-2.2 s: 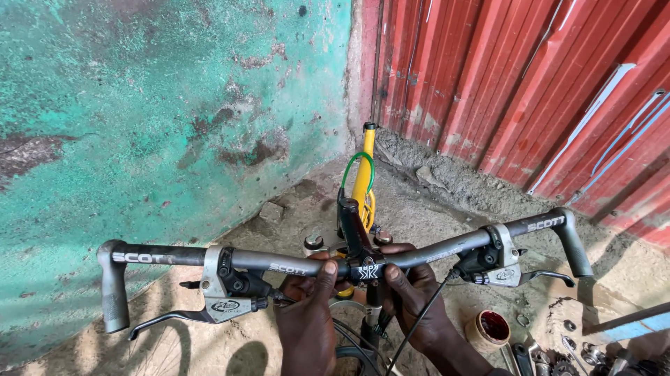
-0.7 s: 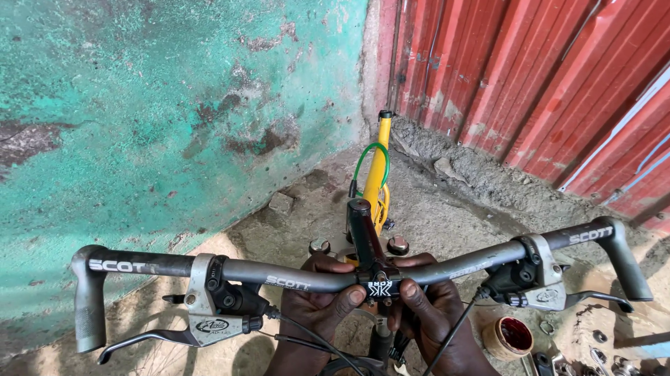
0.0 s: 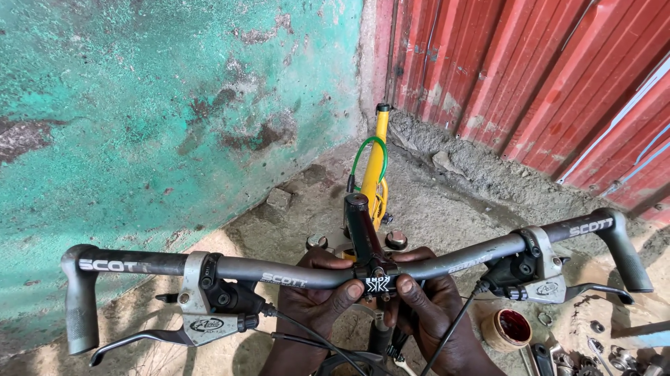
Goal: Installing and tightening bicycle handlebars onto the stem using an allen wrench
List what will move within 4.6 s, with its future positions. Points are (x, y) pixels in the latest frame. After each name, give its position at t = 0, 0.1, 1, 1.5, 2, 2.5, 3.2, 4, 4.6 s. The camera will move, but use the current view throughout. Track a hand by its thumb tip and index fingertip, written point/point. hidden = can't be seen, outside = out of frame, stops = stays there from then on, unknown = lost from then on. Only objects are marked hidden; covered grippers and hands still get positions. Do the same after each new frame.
left hand: (356, 286)/(347, 268) (357, 285)/(350, 263) (370, 287)/(354, 267) (368, 286)/(355, 263) (369, 291)/(355, 265) (371, 292)/(355, 261) stops

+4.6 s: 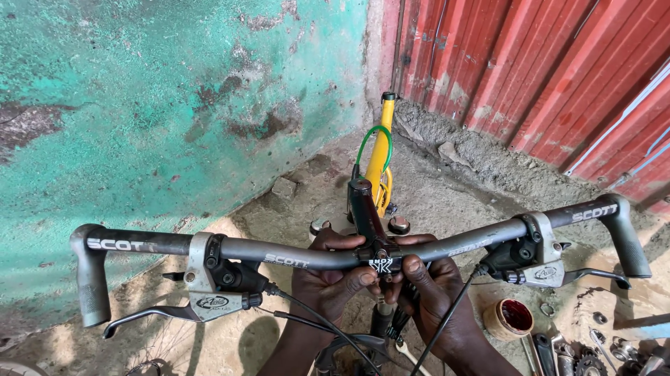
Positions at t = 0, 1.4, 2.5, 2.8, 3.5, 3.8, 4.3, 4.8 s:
folding allen wrench set: (401, 314) (402, 309) (397, 311) (398, 309) (405, 303) stops

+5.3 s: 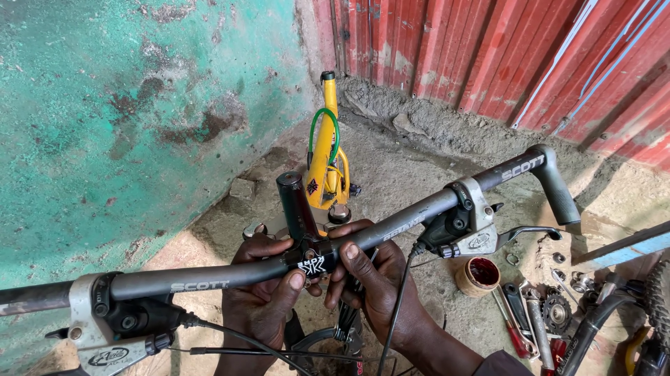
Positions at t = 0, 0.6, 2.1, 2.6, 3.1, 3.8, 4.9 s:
folding allen wrench set: (349, 302) (345, 306) hidden hidden outside (369, 360) (345, 316)
left hand: (301, 277)/(286, 248) (306, 274)/(289, 246) (298, 270)/(289, 247) (300, 261)/(290, 244) (299, 267)/(289, 243) (293, 277)/(283, 255) (293, 277)/(277, 256)
right hand: (346, 246)/(333, 237) (343, 248)/(335, 238) outside unknown

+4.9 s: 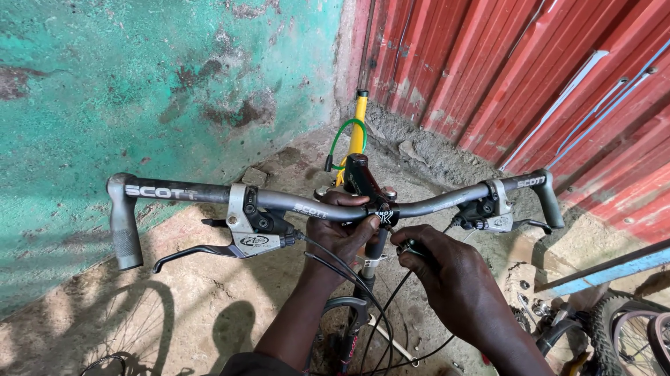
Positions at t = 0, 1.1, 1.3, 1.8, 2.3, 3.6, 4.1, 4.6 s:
folding allen wrench set: (412, 249) (408, 284) (403, 280) (406, 268) (426, 276) (420, 278) (404, 265) (420, 284)
right hand: (402, 256)/(394, 245) (404, 239)/(394, 237) (409, 238)/(393, 244) (396, 273)/(417, 254) (415, 245)/(403, 261) (417, 247)/(396, 265) (399, 252)/(404, 266) (400, 253)/(407, 266)

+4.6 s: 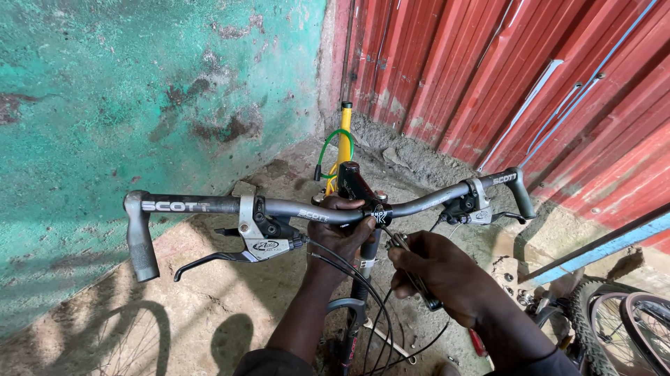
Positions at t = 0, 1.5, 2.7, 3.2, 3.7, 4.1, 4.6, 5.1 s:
folding allen wrench set: (415, 274) (397, 290) (410, 249) (399, 245) (393, 263) (388, 277) (415, 251) (403, 232)
right hand: (394, 247)/(401, 259) (386, 252)/(380, 268) (398, 242)/(403, 250) (391, 238)/(397, 248) (387, 236)/(395, 241) (386, 228)/(378, 247) (400, 245)/(401, 247) (393, 237)/(394, 233)

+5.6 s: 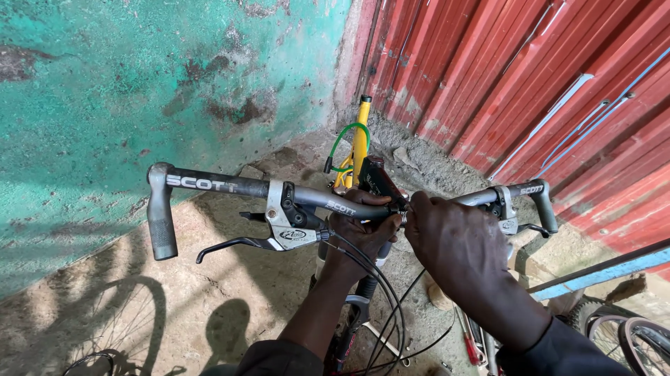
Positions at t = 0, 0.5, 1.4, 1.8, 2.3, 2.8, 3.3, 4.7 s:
grey Scott bicycle handlebar: (396, 211) (399, 210) (400, 213) (402, 211) (400, 210) (412, 210) (401, 206) (405, 205)
folding allen wrench set: (426, 245) (420, 260) (448, 257) (442, 248) (438, 256) (434, 227) (450, 242) (426, 219)
right hand: (418, 220)/(427, 229) (417, 228)/(405, 224) (417, 226)/(416, 232) (422, 210)/(419, 225) (431, 218)/(424, 232) (425, 231)/(439, 228) (424, 198)/(402, 224) (424, 225)/(426, 242)

